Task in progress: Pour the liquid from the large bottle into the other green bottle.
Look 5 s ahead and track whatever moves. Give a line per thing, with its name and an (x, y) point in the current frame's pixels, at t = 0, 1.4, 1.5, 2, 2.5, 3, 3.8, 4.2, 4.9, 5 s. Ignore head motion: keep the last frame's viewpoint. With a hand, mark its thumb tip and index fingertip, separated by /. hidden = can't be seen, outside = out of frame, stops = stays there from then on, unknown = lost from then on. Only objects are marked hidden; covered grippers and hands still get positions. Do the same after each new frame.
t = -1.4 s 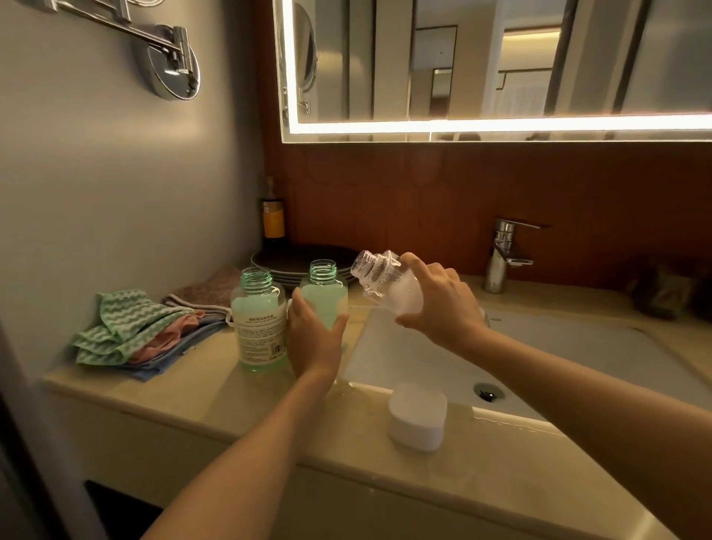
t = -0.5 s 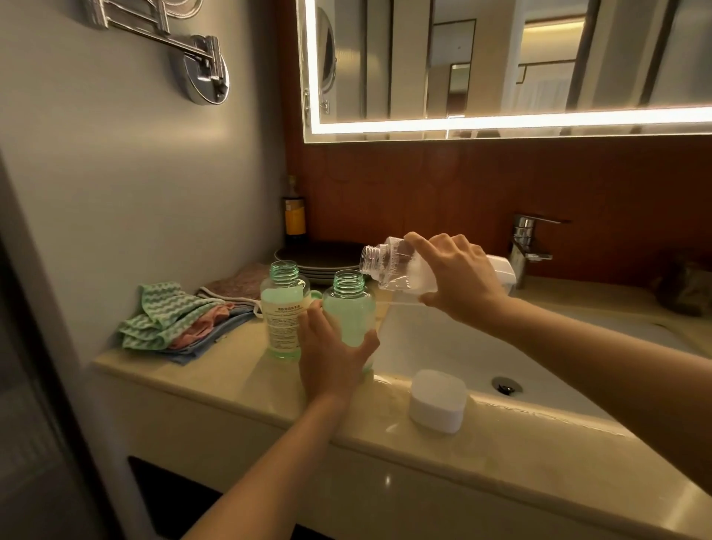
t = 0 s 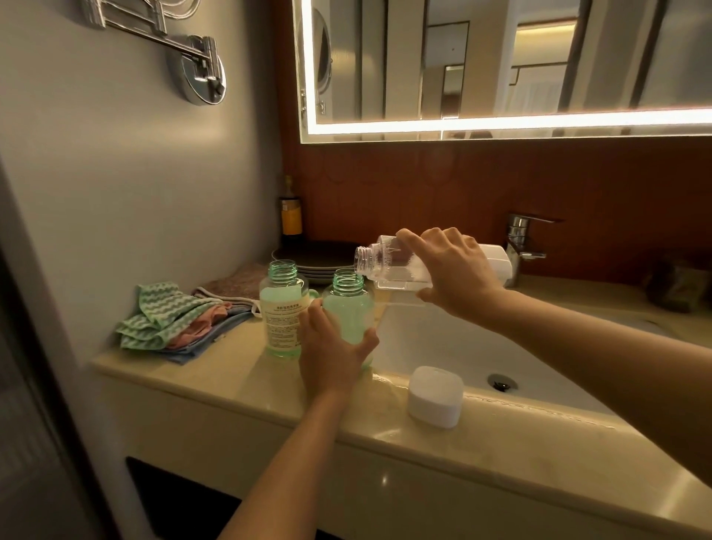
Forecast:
large clear bottle: (432, 265) (429, 257) (429, 256) (428, 256) (428, 255) (428, 252) (428, 250) (427, 249) stops
right hand: (413, 285)/(400, 229) (415, 273)/(392, 222) (414, 273)/(392, 222) (414, 272)/(391, 221) (413, 271)/(391, 220) (415, 268)/(391, 218) (415, 264)/(388, 217) (416, 261)/(387, 215) (419, 269)/(394, 224) (420, 266)/(392, 223)

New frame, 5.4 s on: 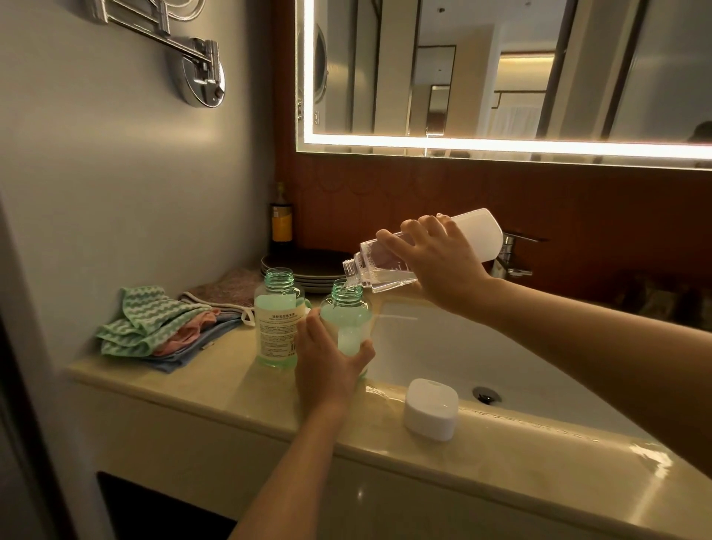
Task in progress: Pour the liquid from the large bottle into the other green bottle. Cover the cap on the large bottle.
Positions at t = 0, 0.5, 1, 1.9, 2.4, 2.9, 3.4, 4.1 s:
large clear bottle: (425, 253) (416, 233) (423, 247) (398, 325) (386, 349) (385, 348) (394, 347) (431, 344)
white bottle cap: (431, 410) (431, 410) (431, 410) (431, 410) (431, 410) (430, 408) (456, 330) (446, 260)
left hand: (367, 337)/(319, 305) (365, 338)/(318, 306) (366, 336)/(313, 305) (326, 346)/(287, 323) (335, 357)/(316, 340) (396, 376)/(336, 323) (418, 370)/(368, 324) (449, 366)/(404, 321)
right hand: (420, 275)/(391, 233) (420, 274)/(382, 233) (409, 268)/(380, 226) (366, 325)/(400, 277) (359, 353)/(388, 302) (413, 394)/(411, 361) (433, 337)/(440, 306) (427, 247)/(424, 231)

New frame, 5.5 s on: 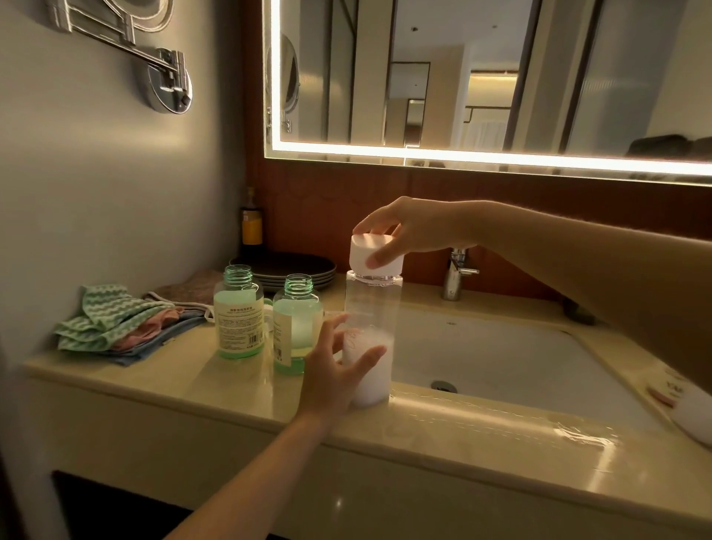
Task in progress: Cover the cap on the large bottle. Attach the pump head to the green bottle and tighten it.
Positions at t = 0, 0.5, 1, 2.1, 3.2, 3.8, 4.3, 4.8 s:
large clear bottle: (370, 332) (370, 332) (370, 333) (370, 334) (371, 335) (370, 335) (243, 325) (213, 311)
white bottle cap: (376, 255) (375, 257) (376, 257) (374, 260) (376, 263) (374, 265) (238, 253) (208, 246)
right hand: (364, 259)/(348, 233) (347, 264)/(350, 236) (349, 263)/(360, 240) (356, 264)/(347, 232) (358, 264)/(352, 239) (341, 230)/(378, 253) (348, 279)/(365, 312) (332, 301)/(341, 314)

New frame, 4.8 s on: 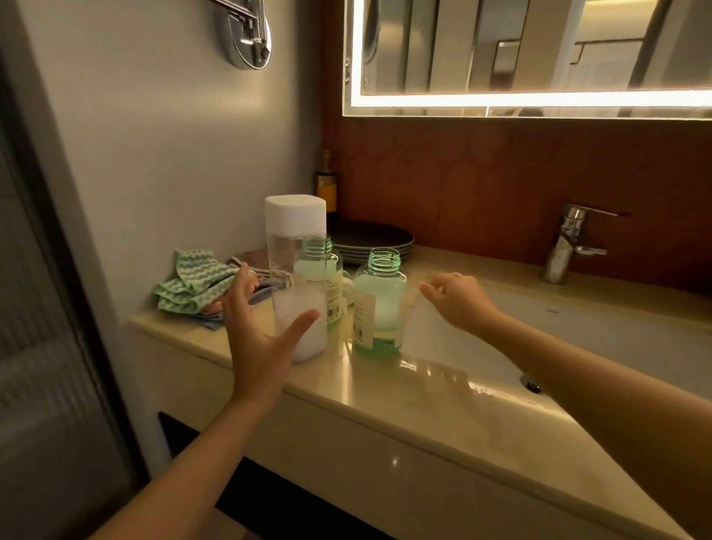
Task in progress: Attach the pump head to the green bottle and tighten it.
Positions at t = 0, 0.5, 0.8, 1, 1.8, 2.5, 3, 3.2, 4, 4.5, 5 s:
green soap bottle: (379, 305) (380, 305) (367, 301) (367, 301) (398, 314) (404, 317) stops
green and white pump head: hidden hidden (399, 285) (392, 290) (448, 197) (423, 238) (408, 257) stops
left hand: (316, 307)/(250, 264) (407, 318)/(361, 262) (391, 316)/(344, 266) (392, 316)/(345, 265) (425, 325)/(377, 269) stops
right hand: (418, 279)/(426, 294) (420, 279)/(426, 287) (390, 286)/(396, 266) (397, 293)/(384, 269) (438, 198)/(454, 179) (419, 238)/(426, 219) (401, 261)/(405, 243) (390, 265)/(417, 252) (406, 250)/(400, 246) (399, 251)/(400, 250) (411, 252)/(408, 246)

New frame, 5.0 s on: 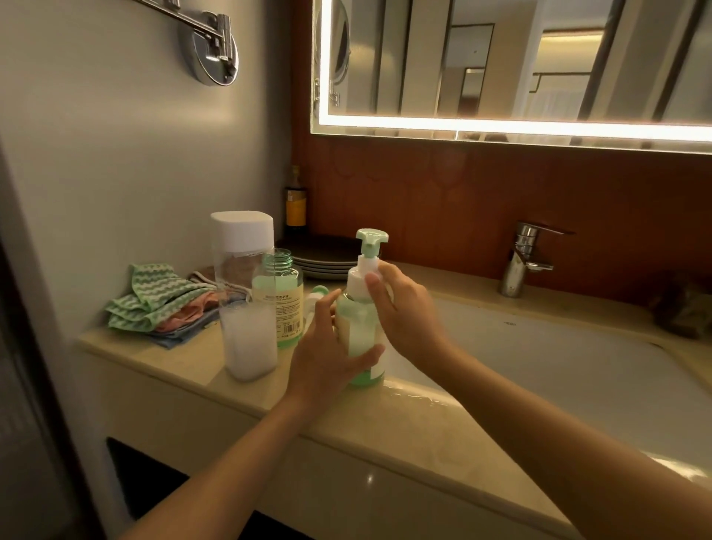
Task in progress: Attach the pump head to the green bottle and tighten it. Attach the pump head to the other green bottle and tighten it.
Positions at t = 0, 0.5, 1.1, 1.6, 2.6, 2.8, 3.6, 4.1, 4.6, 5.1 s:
green soap bottle: (360, 336) (361, 336) (361, 336) (360, 336) (358, 334) (358, 336) (351, 297) stops
green and white pump head: (365, 275) (366, 275) (366, 276) (367, 276) (366, 275) (366, 276) (360, 248) stops
green and white pump head: (314, 301) (314, 301) (314, 301) (314, 301) (314, 301) (314, 301) (314, 301) (315, 303) (314, 274) (341, 263)
left hand: (385, 343)/(339, 289) (385, 344)/(339, 290) (385, 343)/(339, 291) (384, 343)/(338, 290) (387, 346)/(339, 289) (371, 357)/(329, 294) (291, 335)/(284, 327) (287, 339)/(282, 333) (298, 312)/(274, 275) (308, 295)/(248, 266)
right hand: (366, 269)/(366, 263) (361, 271)/(367, 263) (366, 267)/(379, 270) (337, 271)/(373, 259) (333, 283)/(365, 259) (340, 314)/(374, 271) (332, 295)/(371, 256) (304, 310)/(311, 326) (312, 303)/(312, 309) (347, 301)/(346, 305)

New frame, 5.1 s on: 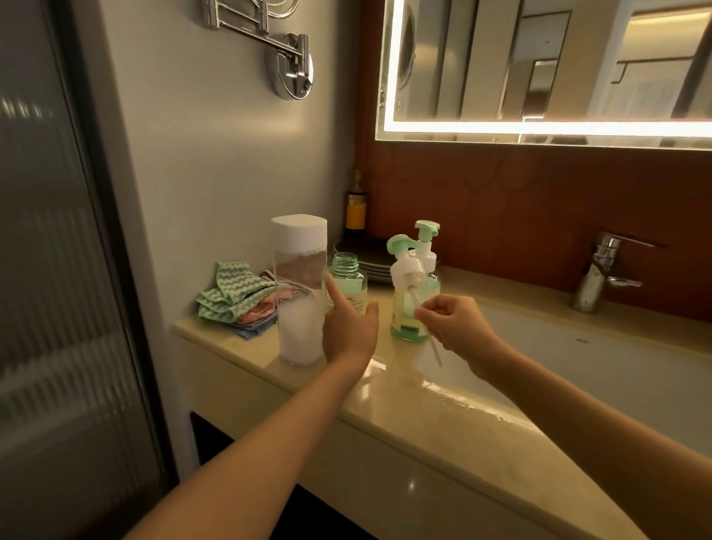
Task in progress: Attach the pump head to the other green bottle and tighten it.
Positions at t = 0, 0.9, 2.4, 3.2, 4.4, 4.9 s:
green soap bottle: (346, 295) (367, 304) (405, 332) stops
green and white pump head: (407, 271) (417, 266) (467, 172) (440, 240) (409, 281) (409, 281)
left hand: (373, 299)/(319, 269) (369, 271)/(354, 265) (426, 309)/(395, 288) (422, 315)/(388, 288) (416, 320)/(386, 288) (423, 323)/(390, 290)
right hand: (413, 308)/(410, 312) (421, 303)/(418, 308) (440, 220)/(432, 226) (404, 276)/(407, 278) (383, 285)/(394, 269) (400, 274)/(399, 277)

